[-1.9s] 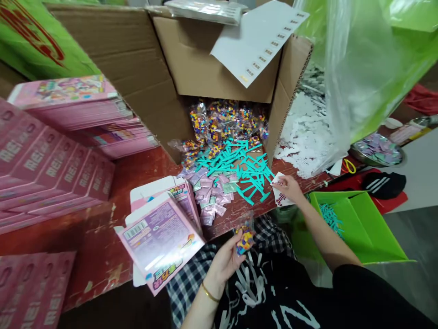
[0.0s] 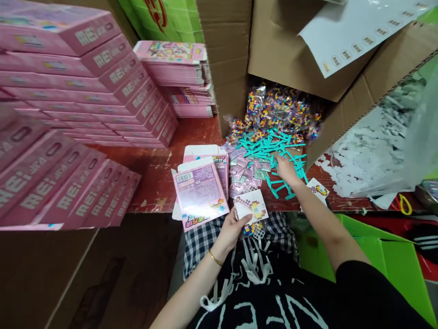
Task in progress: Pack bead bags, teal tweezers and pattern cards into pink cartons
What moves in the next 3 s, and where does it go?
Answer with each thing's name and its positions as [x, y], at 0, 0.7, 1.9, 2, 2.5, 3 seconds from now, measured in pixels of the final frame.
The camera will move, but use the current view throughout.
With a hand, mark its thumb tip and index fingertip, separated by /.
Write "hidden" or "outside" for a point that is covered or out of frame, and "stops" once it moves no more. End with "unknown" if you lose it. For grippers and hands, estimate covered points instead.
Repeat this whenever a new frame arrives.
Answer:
pink carton: [201, 194] [201, 194] [210, 229] [214, 237] [239, 262] [239, 268]
bag of colorful beads: [254, 228] [257, 228] [199, 190] [207, 196] hidden hidden
white pattern card: [250, 207] [252, 205] [197, 173] [208, 180] hidden hidden
teal tweezers: [275, 162] [255, 202] [192, 179] [204, 186] hidden hidden
left hand: [253, 214]/[248, 204] [257, 216]/[252, 202] [203, 217]/[191, 202] [206, 222]/[201, 212] [232, 240]/[225, 232] [222, 239]/[217, 232]
right hand: [279, 166]/[274, 158] [253, 203]/[254, 189] [191, 169]/[195, 149] [202, 179]/[206, 157] [249, 229]/[247, 218] [246, 229]/[249, 216]

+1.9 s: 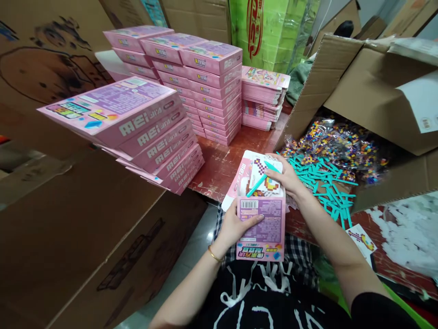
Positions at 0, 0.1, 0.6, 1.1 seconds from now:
pink carton: [261, 228] [264, 237] [282, 273] [278, 279]
bag of colorful beads: [264, 191] [270, 198] hidden hidden
white pattern card: [266, 175] [275, 185] hidden hidden
teal tweezers: [261, 179] [270, 189] hidden hidden
left hand: [261, 216]/[248, 197] [264, 221]/[255, 210] [282, 247]/[271, 237] [275, 243]/[267, 234]
right hand: [266, 171]/[269, 156] [274, 183]/[276, 165] [301, 245]/[299, 234] [293, 244]/[296, 233]

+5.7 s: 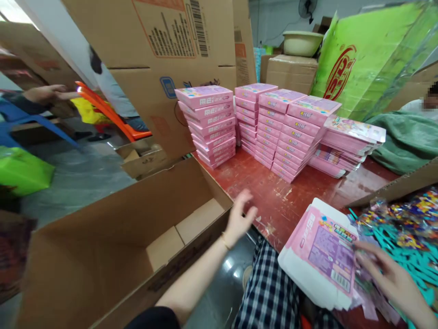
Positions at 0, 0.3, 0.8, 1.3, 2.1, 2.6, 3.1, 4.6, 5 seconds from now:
pink carton: [324, 250] [327, 249] outside outside outside outside [327, 255] [346, 263] [346, 263]
left hand: [254, 206]/[250, 193] [322, 278]/[310, 240] outside outside outside outside [336, 253]/[311, 217] outside outside
right hand: [358, 257]/[355, 245] [328, 222]/[335, 218] unknown

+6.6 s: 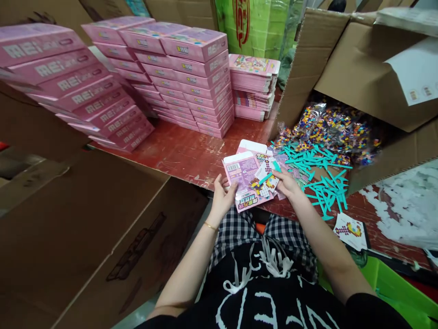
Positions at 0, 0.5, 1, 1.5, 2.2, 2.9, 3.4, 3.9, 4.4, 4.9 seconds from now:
pink carton: [246, 180] [273, 225] [275, 247] [273, 244] [274, 250] [279, 255] [297, 210] [185, 168] [184, 163] [184, 163]
pink carton: [253, 149] [253, 149] [253, 149] [253, 149] [253, 149] [253, 149] [253, 149] [247, 176] [251, 174] [277, 225]
bag of colorful beads: [265, 186] [287, 193] hidden hidden hidden hidden hidden hidden hidden hidden
white pattern card: [267, 168] [300, 169] [293, 202] hidden hidden hidden hidden hidden hidden hidden
teal tweezers: [270, 173] [303, 176] [299, 202] hidden hidden hidden hidden hidden hidden hidden
left hand: [235, 181]/[221, 171] [267, 217]/[264, 209] [273, 228]/[268, 223] [264, 221]/[257, 205] [269, 213]/[266, 218] [282, 226]/[276, 221] [276, 241]/[272, 222] [190, 174]/[166, 174] [248, 195]/[224, 169] [269, 225]/[269, 216]
right hand: [272, 170]/[273, 165] [310, 172]/[307, 158] [296, 205]/[298, 181] [297, 216]/[295, 207] [294, 217]/[290, 216] [295, 241]/[290, 227] [322, 208]/[323, 199] [257, 163]/[255, 162] [249, 154]/[254, 158] [295, 195]/[305, 180]

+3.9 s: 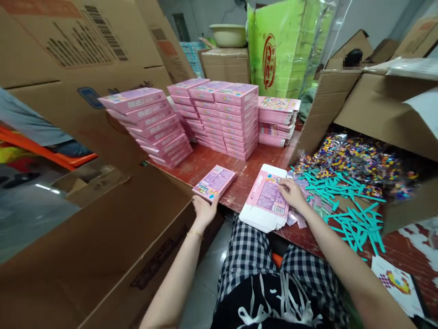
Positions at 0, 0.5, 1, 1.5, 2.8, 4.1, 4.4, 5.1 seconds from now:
pink carton: [268, 196] [272, 194] [302, 254] [305, 280] [312, 249] [261, 200] [271, 194] [271, 199]
bag of colorful beads: hidden hidden hidden hidden hidden hidden [358, 151] [330, 264]
left hand: [220, 190]/[201, 188] [270, 215]/[250, 187] [292, 249]/[292, 240] [308, 239]/[293, 225] [305, 250]/[291, 210] [263, 193]/[250, 176] [281, 202]/[278, 181] [341, 281]/[331, 268]
right hand: [279, 184]/[277, 183] [274, 176]/[278, 179] [319, 220]/[330, 205] [331, 243]/[330, 224] [370, 281]/[343, 265] [329, 150]/[333, 152] [356, 149]/[351, 148] [394, 263]/[413, 271]

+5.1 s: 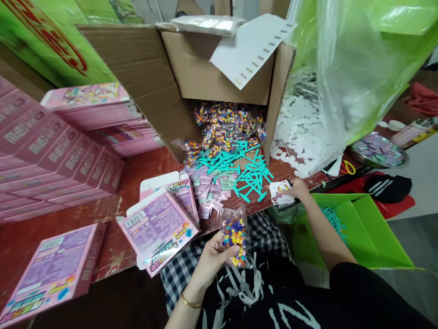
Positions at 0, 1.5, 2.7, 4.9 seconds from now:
bag of colorful beads: [235, 238] [224, 230] [224, 236] hidden
left hand: [243, 246]/[240, 237] [227, 231]/[223, 222] [227, 234]/[224, 226] unknown
right hand: [281, 186]/[289, 182] [307, 196]/[311, 184] [290, 186]/[292, 177] [306, 139]/[314, 139]

